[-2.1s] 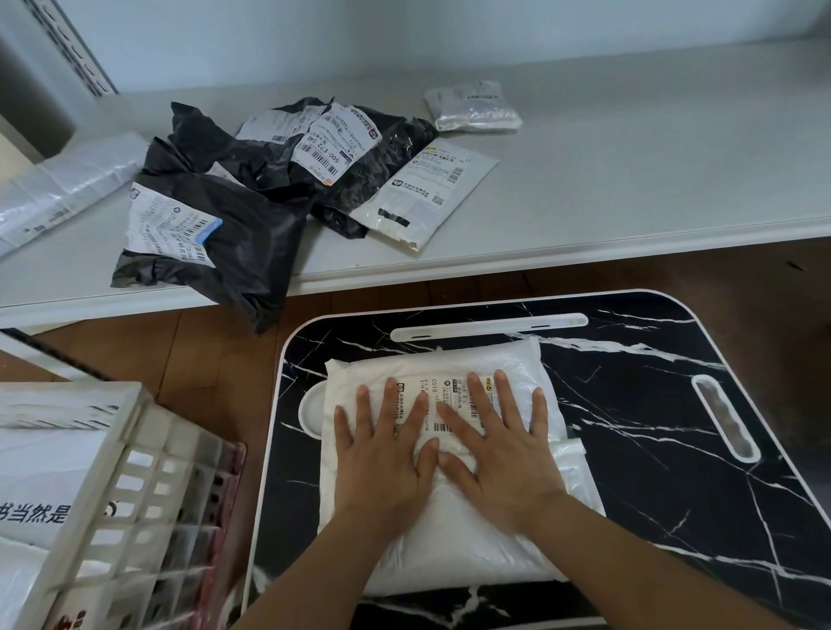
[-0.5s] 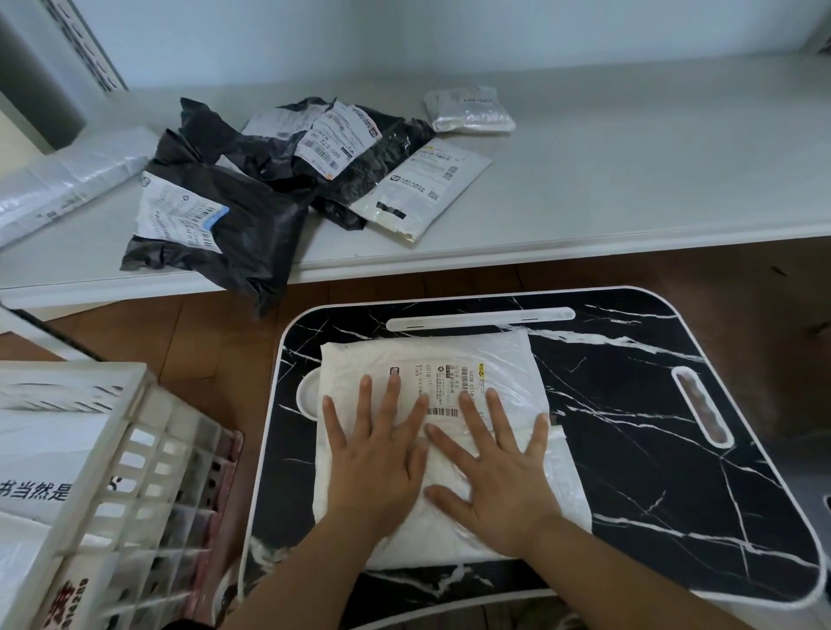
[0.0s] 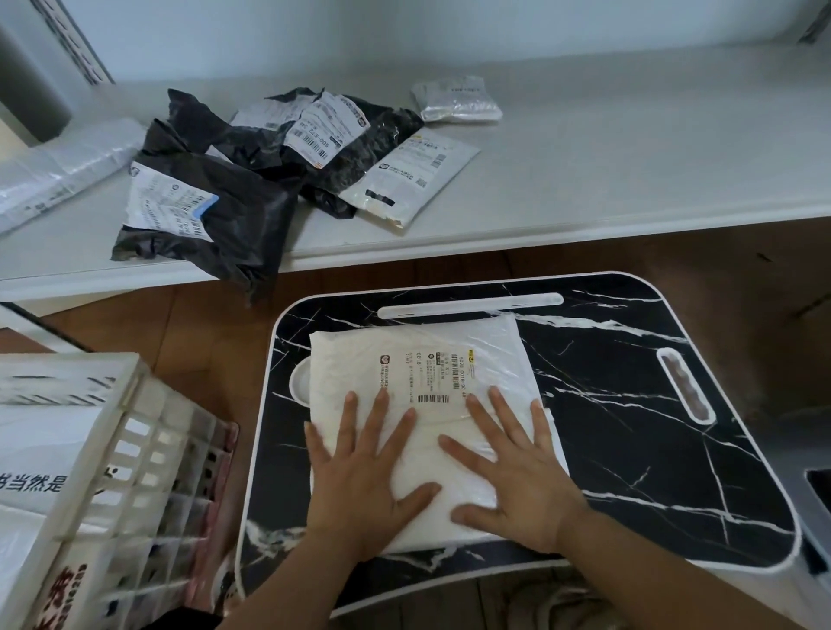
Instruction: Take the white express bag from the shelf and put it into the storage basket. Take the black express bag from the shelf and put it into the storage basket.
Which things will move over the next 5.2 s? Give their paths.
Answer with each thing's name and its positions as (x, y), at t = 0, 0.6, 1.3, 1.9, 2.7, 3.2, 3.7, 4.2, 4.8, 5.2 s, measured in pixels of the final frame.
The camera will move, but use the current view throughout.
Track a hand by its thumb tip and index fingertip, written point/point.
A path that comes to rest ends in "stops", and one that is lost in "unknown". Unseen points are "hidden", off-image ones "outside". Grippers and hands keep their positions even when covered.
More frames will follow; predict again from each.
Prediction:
large white padded express bag: (431, 435) (433, 435) (436, 446) (437, 435) (198, 262) (26, 484) (85, 503) (70, 514) (37, 465) (37, 465)
left hand: (435, 479)/(409, 410) (409, 409)/(396, 389) (413, 385)/(405, 351) (362, 380)/(314, 356) outside outside (6, 537)/outside (142, 517)/(128, 470) (93, 299)/(97, 296) (224, 236)/(234, 238)
right hand: (449, 504)/(443, 434) (438, 394)/(450, 368) (418, 387)/(421, 351) (474, 404)/(533, 349) (192, 185)/(249, 177) (1, 418)/(19, 367) (30, 475)/(35, 423) (36, 489)/(39, 440) (134, 361)/(208, 324) (340, 286)/(354, 304)

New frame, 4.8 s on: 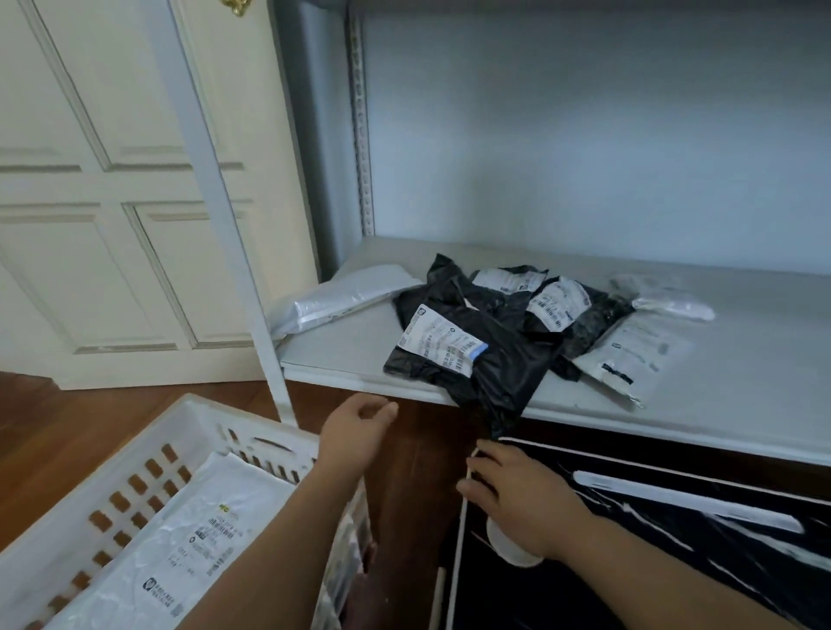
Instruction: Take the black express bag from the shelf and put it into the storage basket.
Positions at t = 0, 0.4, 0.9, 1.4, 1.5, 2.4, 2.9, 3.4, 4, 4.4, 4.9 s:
black express bag with blue-marked label: (470, 357) (479, 354) (519, 409) outside outside outside outside outside stops
left hand: (395, 403)/(390, 400) (494, 376)/(494, 377) (486, 437)/(496, 422) outside outside (595, 561)/(573, 549) (673, 619)/(655, 562) (668, 618)/(650, 559) (666, 614)/(647, 563) stops
right hand: (469, 481)/(459, 447) (651, 465)/(613, 473) (710, 467)/(678, 494) outside outside (783, 600)/(779, 602) (686, 623)/(681, 568) (678, 621)/(674, 567) (680, 617)/(670, 565) (691, 614)/(674, 562) (688, 617)/(676, 562)

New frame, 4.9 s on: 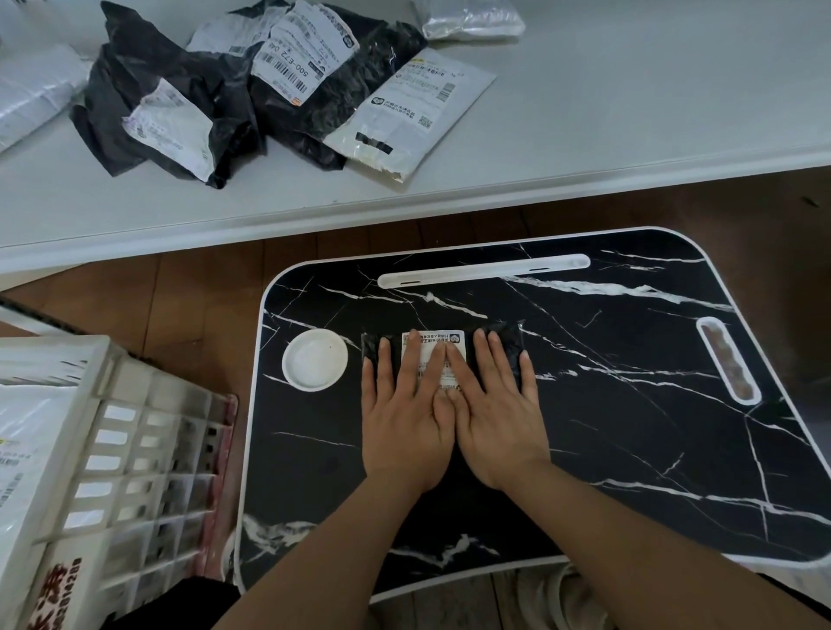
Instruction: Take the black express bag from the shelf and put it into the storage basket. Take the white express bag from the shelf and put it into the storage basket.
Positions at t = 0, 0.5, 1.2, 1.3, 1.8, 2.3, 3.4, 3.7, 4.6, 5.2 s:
black express bag with blue-marked label: (444, 418) (444, 422) (444, 448) (444, 456) (442, 440) (444, 448) outside outside (32, 455) (32, 434)
left hand: (439, 386)/(434, 342) (440, 387)/(434, 340) (439, 450)/(431, 392) (438, 460)/(429, 395) (439, 457)/(429, 402) (444, 462)/(425, 397) outside outside (90, 495)/(88, 428) outside
right hand: (453, 386)/(454, 338) (454, 386)/(453, 340) (462, 469)/(456, 392) (461, 476)/(457, 400) (456, 456)/(455, 403) (462, 481)/(469, 400) (86, 335)/(126, 328) outside/(4, 384) (40, 461)/(57, 364) (71, 326)/(92, 262)

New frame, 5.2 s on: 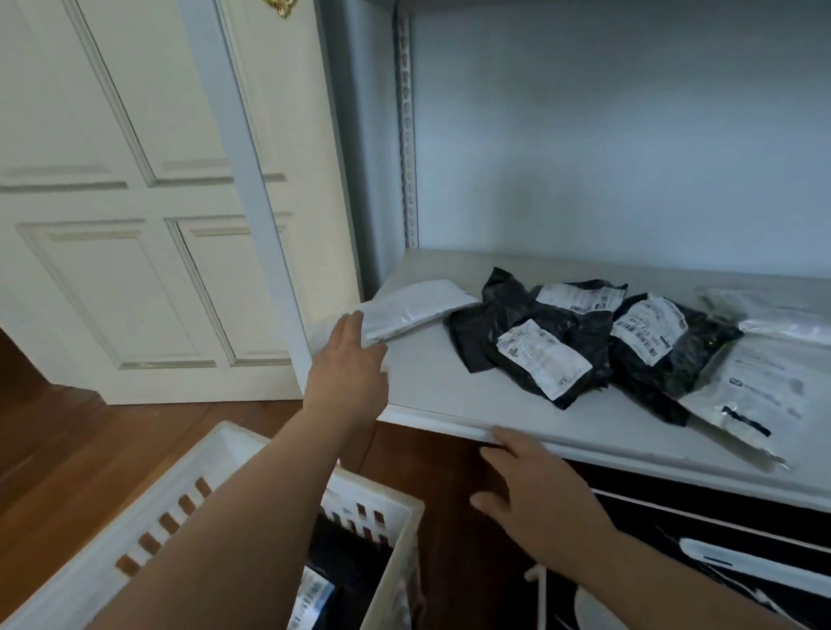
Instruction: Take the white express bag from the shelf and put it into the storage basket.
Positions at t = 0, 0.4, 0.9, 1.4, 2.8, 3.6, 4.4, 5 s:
long white bubble mailer: (405, 309) (405, 309) (409, 281) (630, 362) outside outside stops
left hand: (386, 363)/(386, 336) (397, 353)/(402, 337) (384, 334)/(374, 319) (552, 403)/(566, 353) outside outside outside outside
right hand: (461, 496)/(474, 441) (489, 431)/(497, 394) (489, 442)/(499, 396) (767, 422)/(697, 409) outside outside outside outside

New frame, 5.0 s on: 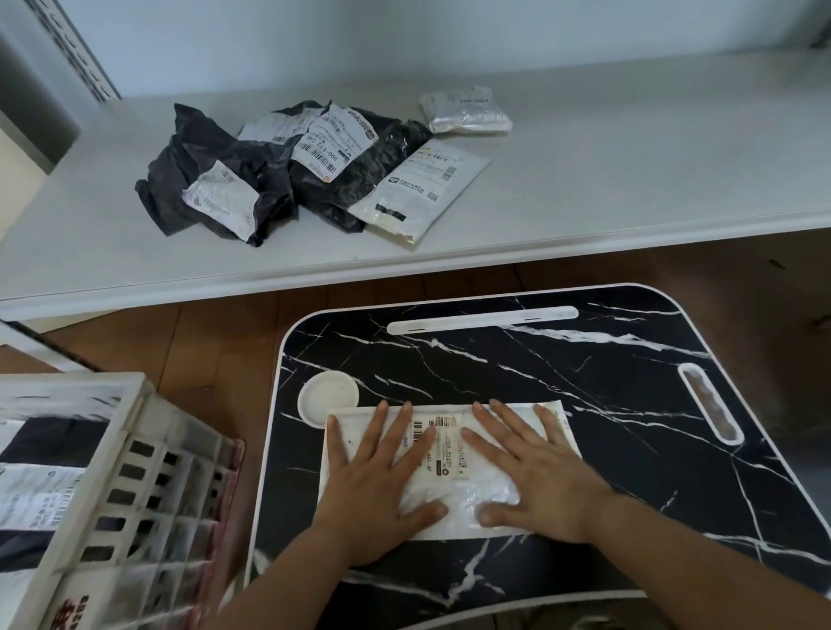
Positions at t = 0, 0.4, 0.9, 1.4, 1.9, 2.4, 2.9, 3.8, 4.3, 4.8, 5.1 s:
long white bubble mailer: (448, 470) (448, 470) (457, 490) (376, 420) outside outside outside outside hidden hidden hidden
small flat white express bag: (421, 190) (421, 190) (421, 190) (421, 190) (421, 190) (421, 190) (421, 190) (421, 190) (421, 190) (421, 190) (467, 207)
left hand: (443, 499)/(425, 430) (444, 498)/(428, 428) (407, 496)/(348, 429) (338, 450)/(341, 430) outside outside outside outside (266, 292)/(267, 274) (421, 211)/(408, 204) (413, 245)/(414, 229)
right hand: (472, 510)/(471, 433) (478, 505)/(469, 426) (477, 492)/(494, 415) (454, 432)/(459, 420) (50, 308)/(79, 307) outside outside/(15, 523) (26, 529)/(41, 480) (325, 321)/(348, 285) (516, 300)/(520, 285) (544, 280)/(540, 284)

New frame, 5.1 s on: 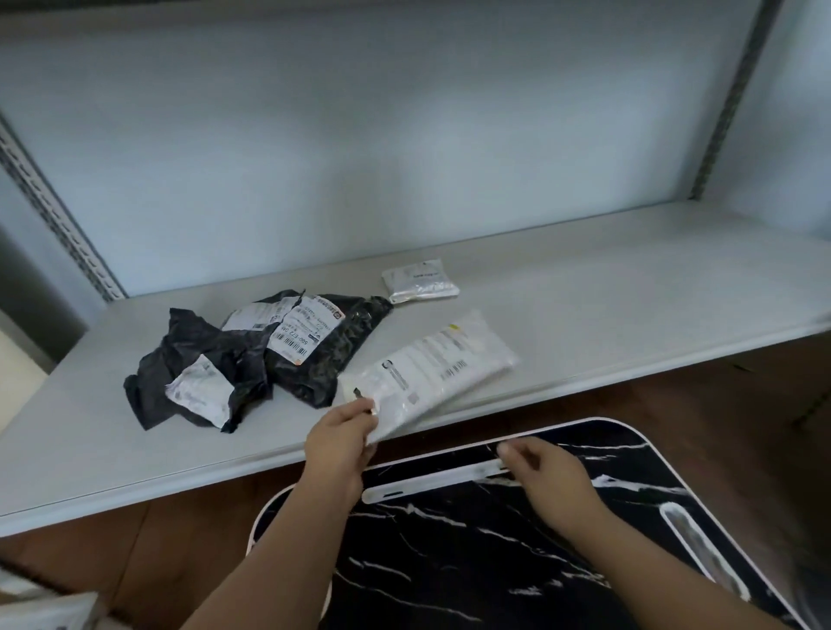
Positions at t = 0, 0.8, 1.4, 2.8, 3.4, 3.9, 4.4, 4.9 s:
small flat white express bag: (426, 373) outside outside outside outside outside outside outside
left hand: (375, 422)/(375, 407) (342, 595)/(353, 624) (386, 599)/(372, 560) outside/(415, 592) outside/(403, 626) outside/(406, 606) outside/(411, 590) outside/(380, 593)
right hand: (501, 445)/(500, 445) (506, 587)/(502, 587) (468, 594)/(472, 549) outside/(433, 596) outside/(472, 602) outside/(477, 575) outside/(416, 608) outside/(457, 600)

